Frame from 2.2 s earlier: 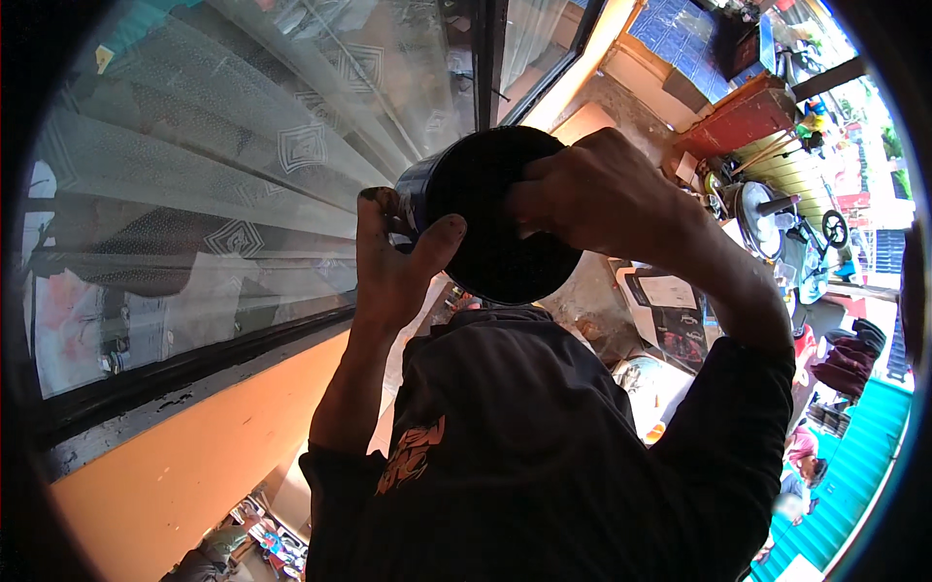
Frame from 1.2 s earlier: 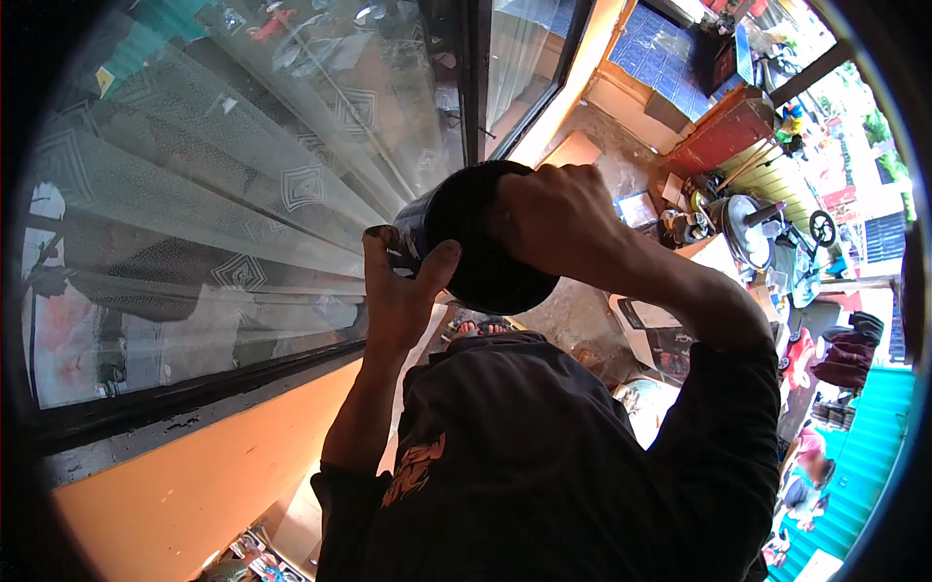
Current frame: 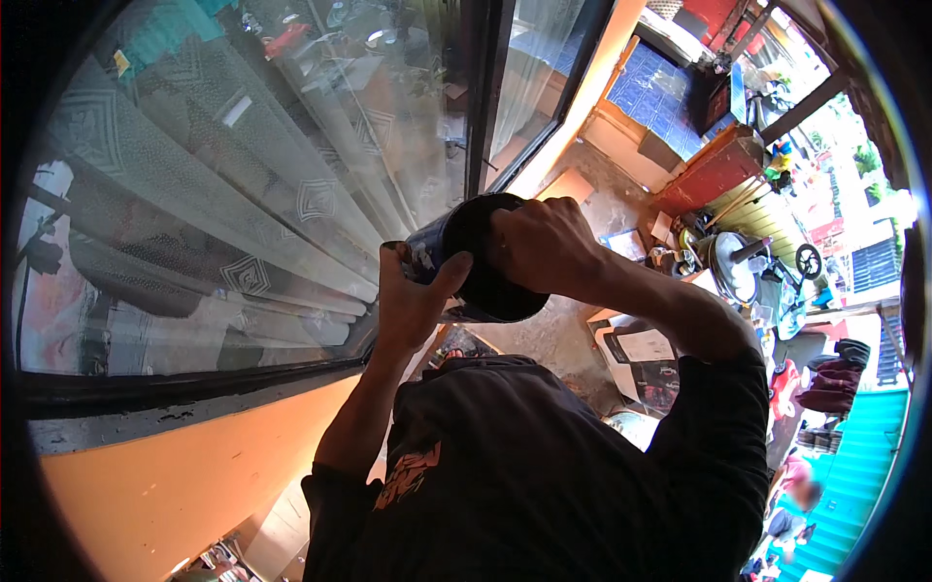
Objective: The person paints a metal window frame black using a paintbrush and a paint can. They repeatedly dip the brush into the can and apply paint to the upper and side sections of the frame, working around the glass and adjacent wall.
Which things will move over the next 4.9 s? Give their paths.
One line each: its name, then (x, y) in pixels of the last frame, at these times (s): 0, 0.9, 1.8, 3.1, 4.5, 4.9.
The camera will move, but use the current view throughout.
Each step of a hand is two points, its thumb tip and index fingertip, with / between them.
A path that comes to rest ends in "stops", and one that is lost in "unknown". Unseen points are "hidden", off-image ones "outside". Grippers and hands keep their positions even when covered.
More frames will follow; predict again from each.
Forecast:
blue can of black paint: (469, 259) (474, 258) (464, 231) (402, 251) (406, 255) (412, 259)
paintbrush with red-tipped handle: (497, 247) (498, 227) (525, 187) hidden hidden hidden
left hand: (462, 256)/(420, 252) (453, 250)/(420, 248) (433, 205)/(414, 227) (344, 230)/(364, 237) (343, 240)/(349, 242) (351, 249)/(358, 253)
right hand: (504, 250)/(514, 245) (485, 248)/(500, 230) (514, 190)/(517, 180) unknown

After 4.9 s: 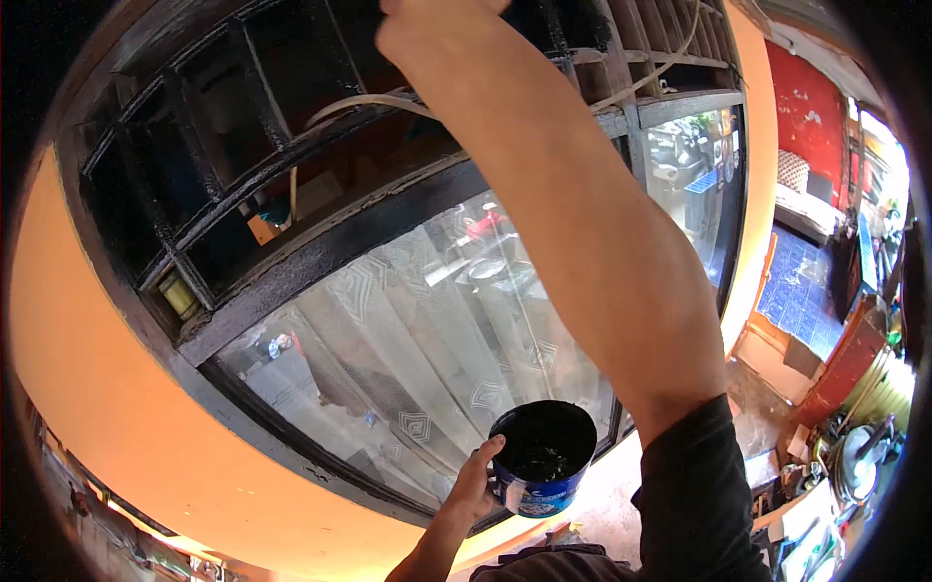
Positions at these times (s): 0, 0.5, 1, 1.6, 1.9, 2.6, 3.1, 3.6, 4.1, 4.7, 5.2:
blue can of black paint: (540, 458) (536, 459) (542, 458) (543, 458) (538, 459) (528, 464) (539, 459) (553, 455) (545, 463) (551, 459) (571, 456)
paintbrush with red-tipped handle: outside outside outside outside (375, 5) outside outside (270, 15) (294, 39) outside outside
left hand: (498, 437)/(503, 442) (494, 438)/(498, 439) (497, 437)/(504, 441) (500, 433)/(505, 438) (495, 434)/(502, 439) (487, 438)/(502, 441) (500, 436)/(519, 449) (516, 433)/(532, 437) (510, 440)/(527, 447) (518, 439)/(535, 448) (534, 433)/(548, 451)
right hand: outside outside outside outside outside outside outside (286, 18)/(280, 12) (310, 48)/(295, 48) outside outside

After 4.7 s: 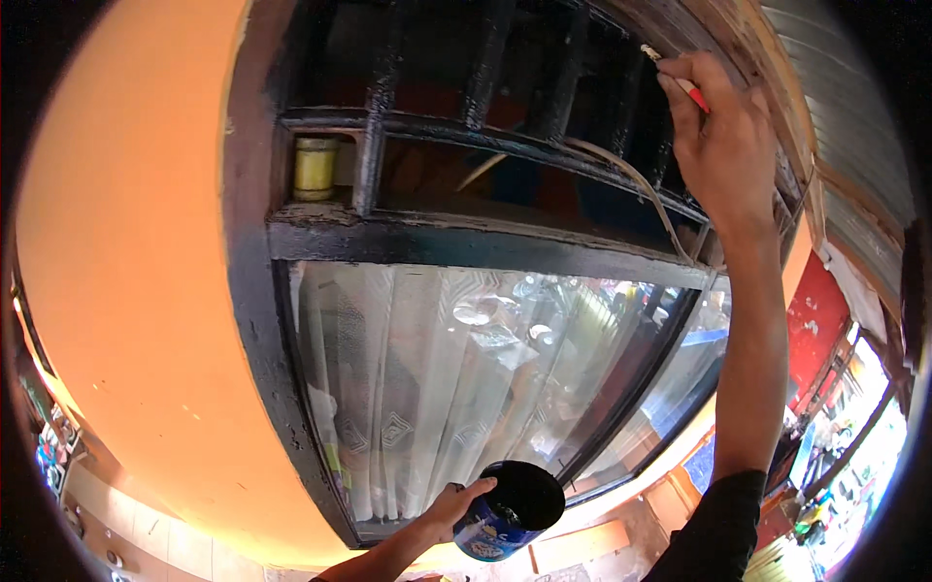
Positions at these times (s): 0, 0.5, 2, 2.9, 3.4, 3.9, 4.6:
paintbrush with red-tipped handle: (667, 70) (667, 89) (720, 87) (742, 163) (760, 165) (757, 145) outside
left hand: (491, 482)/(492, 496) (505, 483)/(498, 503) (508, 485)/(505, 494) (492, 500)/(480, 479) (477, 480)/(479, 488) (482, 480)/(479, 490) (471, 482)/(471, 494)
right hand: (673, 79)/(674, 69) (677, 104)/(682, 98) (729, 94)/(730, 94) (746, 175)/(749, 167) (758, 166)/(759, 160) (759, 146)/(761, 142) outside

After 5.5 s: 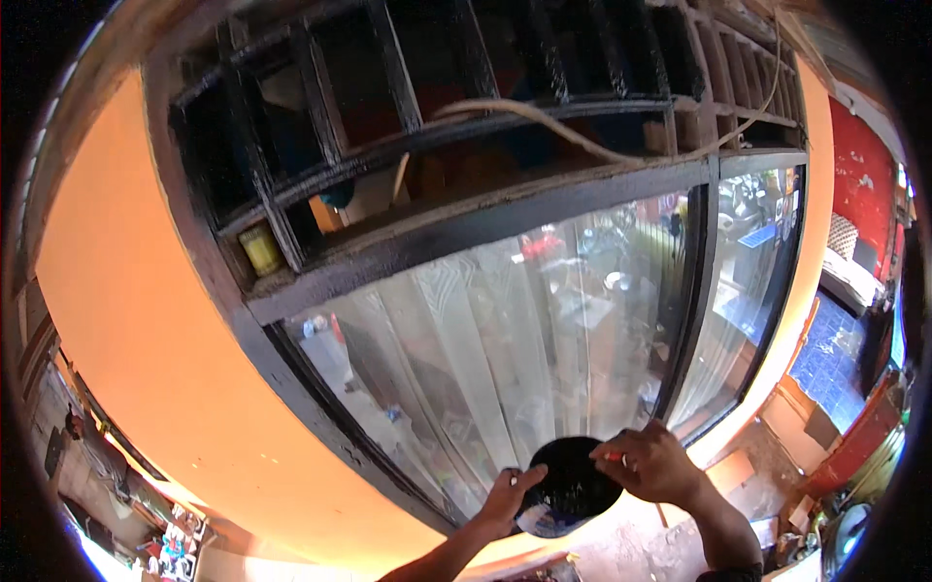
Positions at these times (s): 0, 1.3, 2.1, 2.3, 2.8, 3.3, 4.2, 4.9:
blue can of black paint: (568, 487) (586, 478) (591, 502) (586, 501) (547, 511) (464, 506) (403, 516) (371, 535)
paintbrush with red-tipped handle: (604, 457) (609, 474) (599, 506) (609, 497) (577, 493) (498, 466) (376, 329) (197, 56)
left hand: (539, 467)/(536, 476) (574, 474)/(545, 460) (577, 501)/(548, 484) (576, 504)/(543, 485) (539, 503)/(513, 499) (434, 494)/(435, 491) (355, 506)/(370, 513) (333, 537)/(355, 545)
right hand: (602, 468)/(603, 460) (616, 478)/(616, 468) (602, 511)/(610, 509) (606, 498)/(616, 495) (571, 495)/(586, 495) (495, 452)/(508, 455) (420, 333)/(408, 330) (184, 55)/(193, 54)

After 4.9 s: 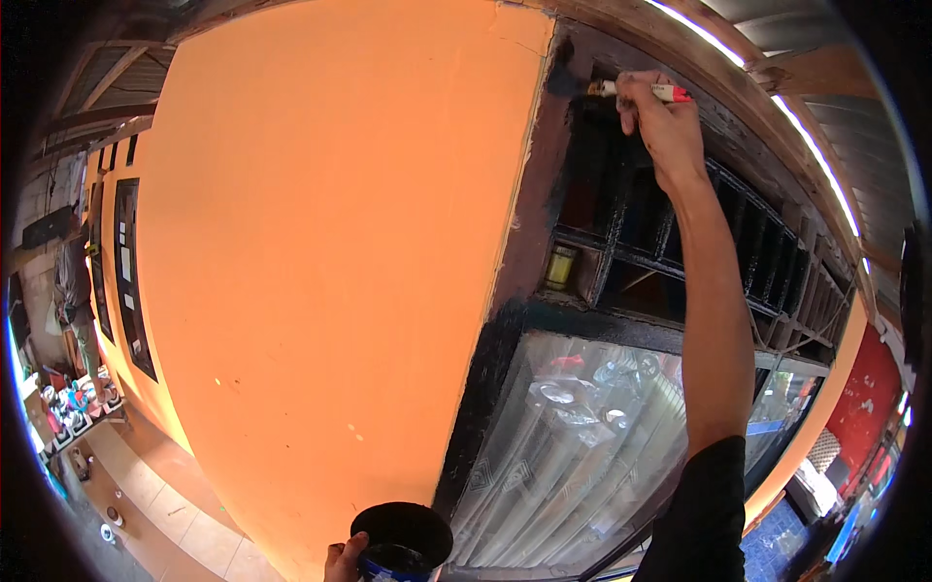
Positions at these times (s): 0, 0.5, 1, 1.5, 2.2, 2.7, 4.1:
paintbrush with red-tipped handle: (623, 89) (626, 49) (609, 67) (582, 152) (597, 70) (593, 178) (627, 43)
right hand: (620, 77)/(617, 81) (619, 54)/(621, 46) (605, 64)/(604, 64) (587, 162)/(575, 147) (599, 79)/(591, 66) (589, 172)/(585, 168) (616, 32)/(625, 39)

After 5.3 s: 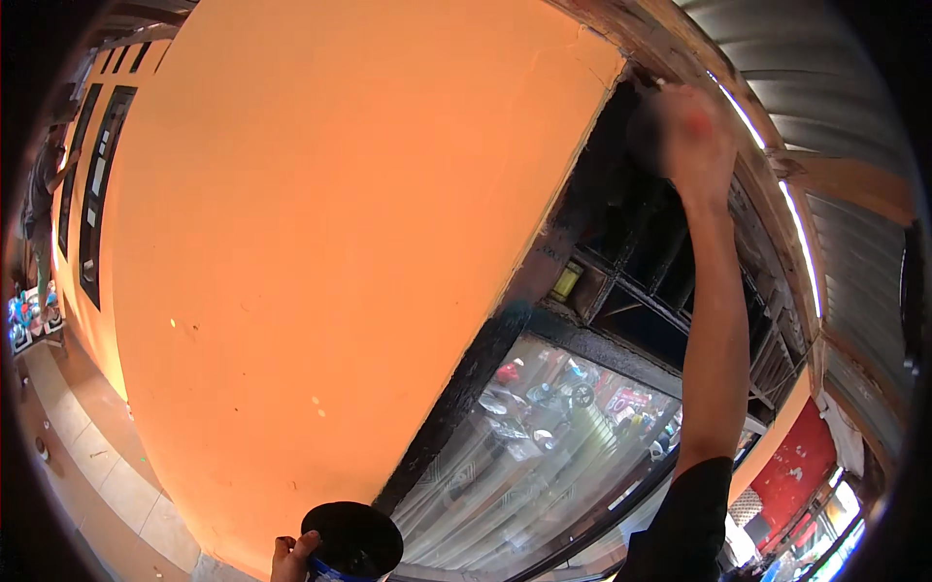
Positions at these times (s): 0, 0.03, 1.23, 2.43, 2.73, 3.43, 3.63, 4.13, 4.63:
blue can of black paint: (349, 544) (349, 543) (363, 555) (390, 558) (399, 564) (410, 562) (413, 564) (414, 564) (390, 567)
paintbrush with red-tipped handle: (667, 93) (661, 96) (616, 185) (395, 543) (402, 567) (411, 561) (414, 560) (420, 556) (414, 542)
left hand: (309, 531)/(317, 546) (308, 530)/(317, 546) (325, 532)/(325, 548) (374, 554)/(334, 539) (375, 564)/(342, 548) (389, 556)/(361, 547) (387, 558)/(362, 550) (392, 555)/(359, 545) (363, 558)/(335, 552)
right hand: (666, 98)/(668, 91) (661, 107)/(661, 98) (617, 218)/(614, 202) (421, 554)/(404, 556) (421, 569)/(412, 573) (434, 565)/(426, 568) (438, 570)/(427, 571) (442, 555)/(421, 555) (421, 551)/(409, 545)

